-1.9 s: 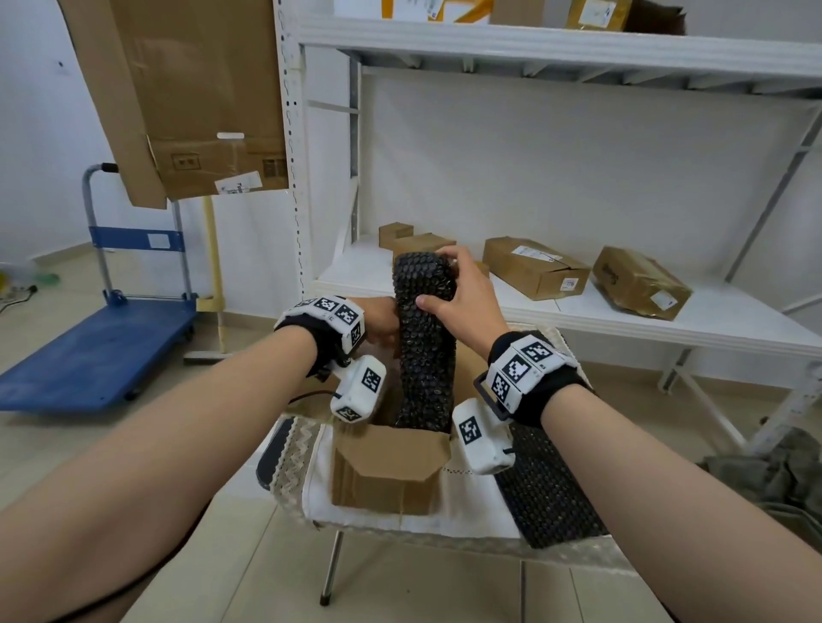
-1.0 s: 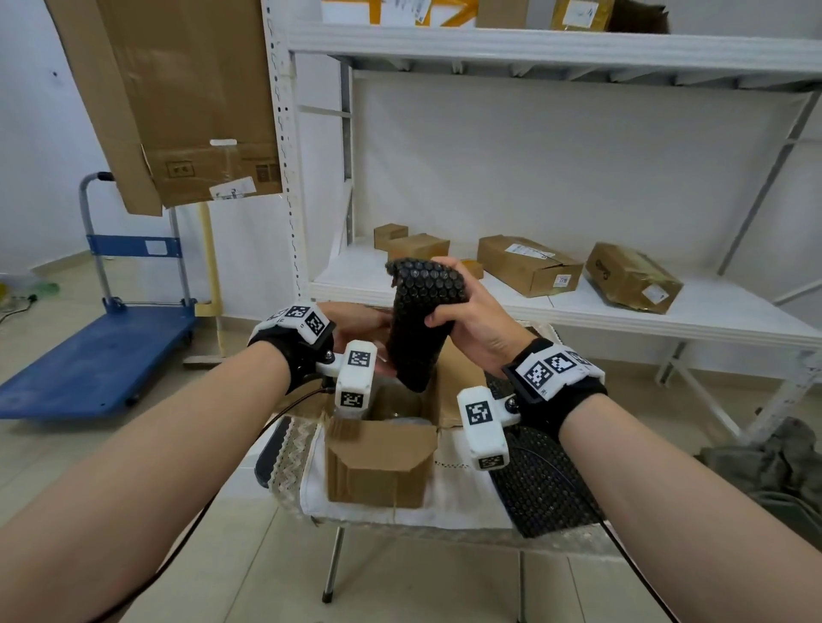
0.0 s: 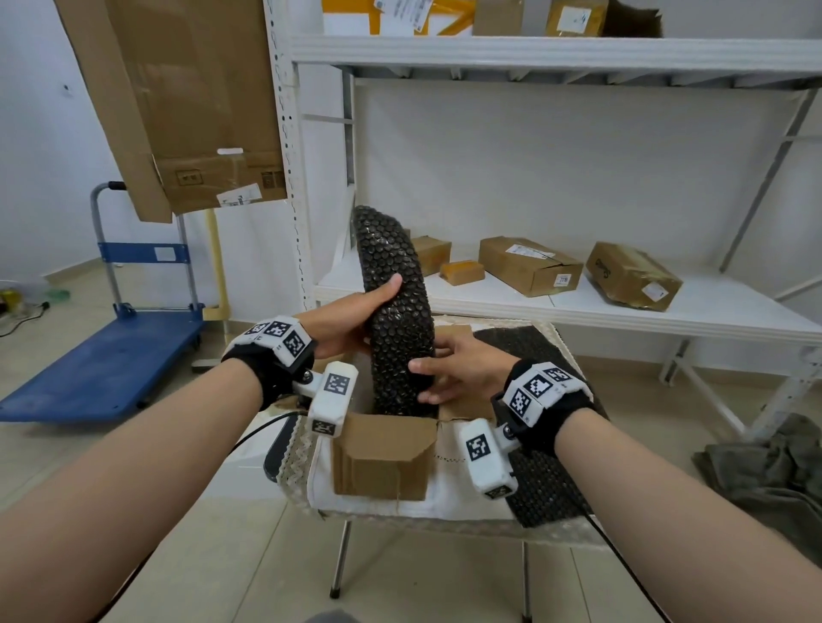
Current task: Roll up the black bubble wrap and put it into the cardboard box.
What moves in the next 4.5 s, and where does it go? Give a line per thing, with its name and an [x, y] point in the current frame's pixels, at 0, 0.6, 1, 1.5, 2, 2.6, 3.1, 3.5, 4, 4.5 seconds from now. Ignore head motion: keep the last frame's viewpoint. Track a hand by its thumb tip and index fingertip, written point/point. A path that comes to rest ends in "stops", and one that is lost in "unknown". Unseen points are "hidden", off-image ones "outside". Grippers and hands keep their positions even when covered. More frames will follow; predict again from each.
black bubble wrap: [398, 315] [412, 345] [422, 348] [411, 364] [414, 381] [417, 394] [421, 399] [428, 397] [420, 405] [416, 392]
left hand: [401, 276]/[415, 308] [416, 353]/[401, 358] [405, 311]/[394, 344] [416, 306]/[407, 339] [398, 352]/[391, 322] [376, 372]/[377, 371] [398, 388]/[392, 376] [399, 387]/[394, 379] [400, 388]/[380, 384] [390, 365]/[394, 352]
right hand: [410, 369]/[407, 358] [411, 328]/[424, 328] [424, 342]/[426, 336] [405, 331]/[419, 324] [398, 354]/[403, 327] [411, 391]/[408, 359] [421, 401]/[424, 373] [406, 387]/[408, 363] [408, 397]/[413, 385] [417, 391]/[411, 383]

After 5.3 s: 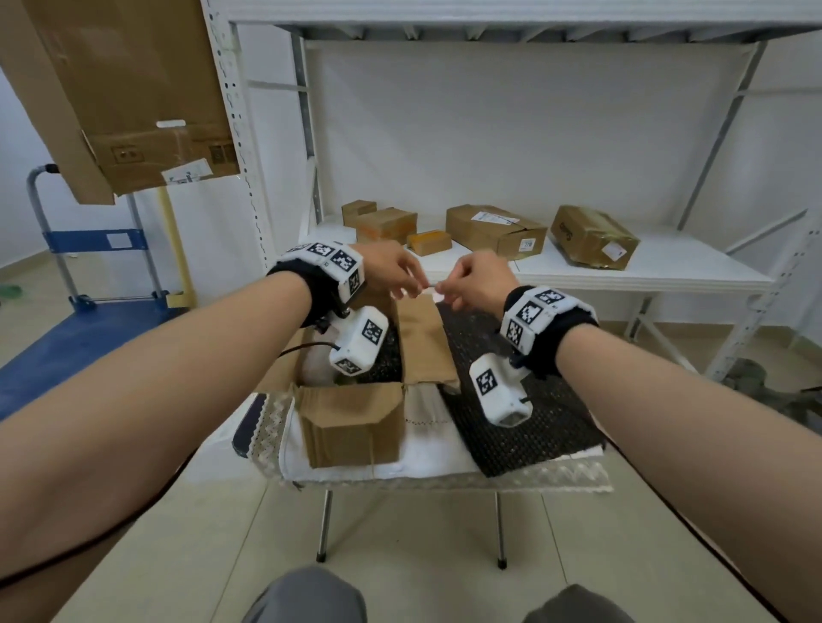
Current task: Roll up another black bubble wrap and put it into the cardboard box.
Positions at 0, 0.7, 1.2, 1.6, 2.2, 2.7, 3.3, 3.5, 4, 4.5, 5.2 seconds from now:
black bubble wrap: [516, 392] [516, 392] [515, 367] [531, 370] [520, 425] [505, 428] [509, 437] [515, 434] [522, 430] [528, 424] [537, 404]
left hand: [420, 290]/[427, 290] [548, 455]/[532, 423] [526, 428]/[523, 423] [547, 433]/[543, 432] [481, 431]/[471, 426] [455, 427]/[431, 401] [451, 415]/[418, 407] [441, 427]/[435, 405] [459, 429]/[459, 395] [460, 374]/[453, 372] [465, 372]/[456, 384]
right hand: [436, 287]/[447, 291] [570, 398]/[571, 401] [607, 420]/[602, 428] [627, 357]/[581, 395] [607, 429]/[622, 441] [599, 434]/[574, 421] [599, 447]/[580, 423] [600, 435]/[585, 417] [610, 450]/[587, 405] [599, 423]/[603, 394] [596, 411]/[600, 388]

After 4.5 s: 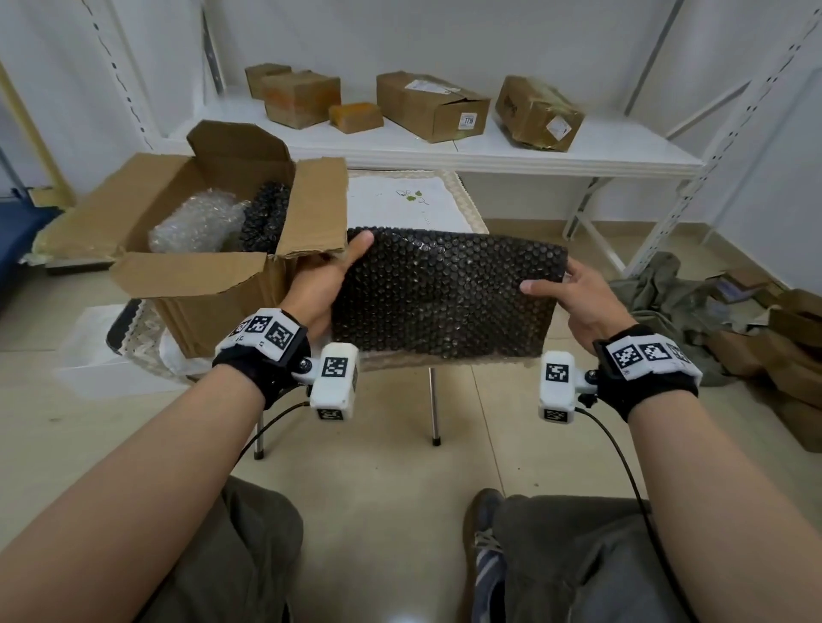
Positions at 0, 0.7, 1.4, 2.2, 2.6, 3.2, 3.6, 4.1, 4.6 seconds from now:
black bubble wrap: [448, 292] [458, 268] [463, 280] [473, 278] [474, 302] [461, 273] [457, 278] [446, 305] [448, 306]
left hand: [373, 239]/[368, 242] [378, 236]/[373, 258] [391, 278]/[393, 274] [363, 269]/[380, 277] [376, 254]/[387, 255] [380, 243]/[367, 256] [389, 278]/[387, 275] [394, 284]/[352, 277] [391, 292]/[372, 290]
right hand: [523, 289]/[531, 261] [520, 273]/[527, 254] [540, 274]/[540, 257] [562, 261]/[538, 275] [556, 263]/[545, 261] [556, 246]/[516, 273] [532, 275]/[519, 283] [508, 310]/[527, 295] [508, 321]/[528, 296]

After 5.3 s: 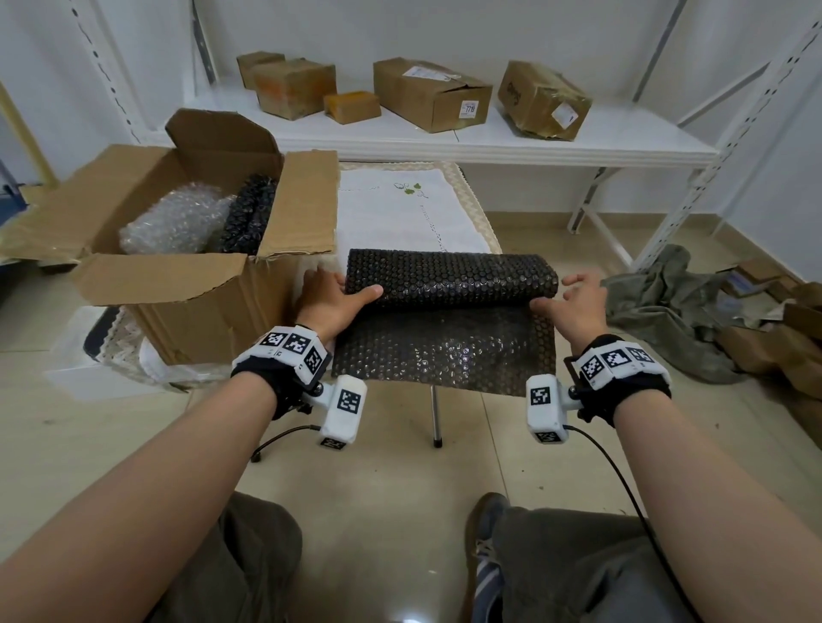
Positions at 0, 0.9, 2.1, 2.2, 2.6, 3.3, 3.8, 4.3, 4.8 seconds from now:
black bubble wrap: [450, 308] [444, 309] [456, 317] [455, 315] [456, 319] [457, 318] [446, 326] [472, 276] [359, 111]
left hand: [381, 287]/[349, 289] [380, 297]/[345, 259] [345, 296]/[377, 289] [349, 291]/[380, 293] [400, 303]/[380, 287] [410, 332]/[381, 306] [406, 340]/[410, 308] [455, 281]/[463, 230] outside
right hand: [535, 301]/[563, 282] [515, 299]/[527, 280] [535, 311]/[528, 302] [548, 302]/[543, 295] [519, 295]/[519, 283] [501, 307]/[499, 306] [490, 355]/[474, 308] [468, 314]/[474, 296] [348, 181]/[353, 164]

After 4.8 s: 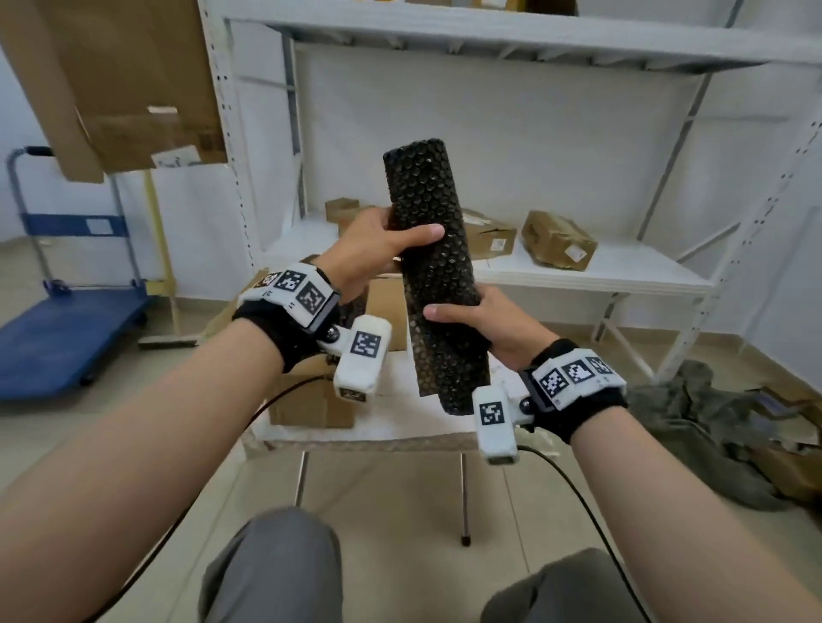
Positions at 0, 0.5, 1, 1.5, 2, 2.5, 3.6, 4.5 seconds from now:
black bubble wrap: [437, 276] [373, 296] [368, 288] [358, 305] [353, 300] [363, 282] [364, 265] [370, 283]
left hand: [439, 232]/[433, 222] [358, 191]/[352, 195] [364, 203]/[364, 210] [356, 271]/[357, 252] [354, 259]/[352, 238] [354, 216]/[330, 212] [339, 190]/[370, 204] [361, 237]/[374, 224]
right hand: [428, 312]/[428, 300] [353, 310]/[354, 293] [352, 277]/[351, 262] [332, 290]/[333, 270] [343, 263]/[343, 258] [361, 243]/[361, 239] [401, 231]/[390, 228] [382, 246]/[381, 232]

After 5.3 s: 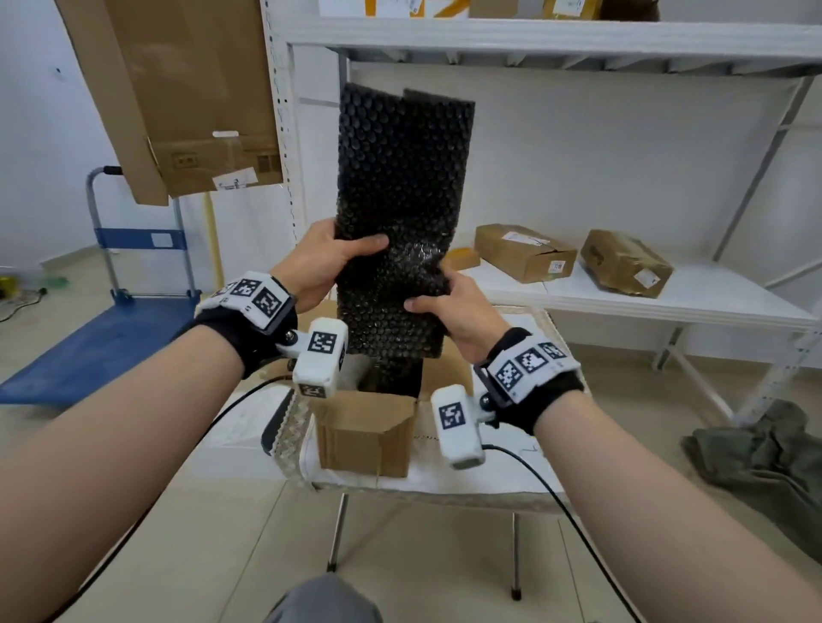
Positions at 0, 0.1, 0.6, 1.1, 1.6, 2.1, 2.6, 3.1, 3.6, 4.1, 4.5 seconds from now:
black bubble wrap: [399, 225] [393, 246] [387, 280] [377, 298] [383, 299] [398, 281] [466, 314] [472, 317] [466, 331] [460, 377] [466, 382]
open cardboard box: [369, 414] [369, 414] [369, 414] [369, 414] [366, 416] [379, 408] [460, 446] stops
left hand: [385, 241]/[382, 229] [376, 257]/[376, 246] [353, 364]/[356, 340] [349, 383]/[340, 353] [351, 385]/[344, 346] [359, 367]/[355, 335] [435, 407]/[427, 363] [458, 391]/[451, 343] [455, 290]/[458, 300] [458, 355]/[429, 342] [449, 341]/[431, 313]
right hand: [406, 308]/[409, 275] [397, 319]/[401, 290] [397, 335]/[408, 307] [393, 396]/[400, 360] [393, 386]/[406, 347] [411, 379]/[423, 347] [487, 415]/[496, 379] [467, 361]/[475, 335] [471, 381]/[465, 353] [483, 339]/[498, 321] [456, 351]/[464, 347]

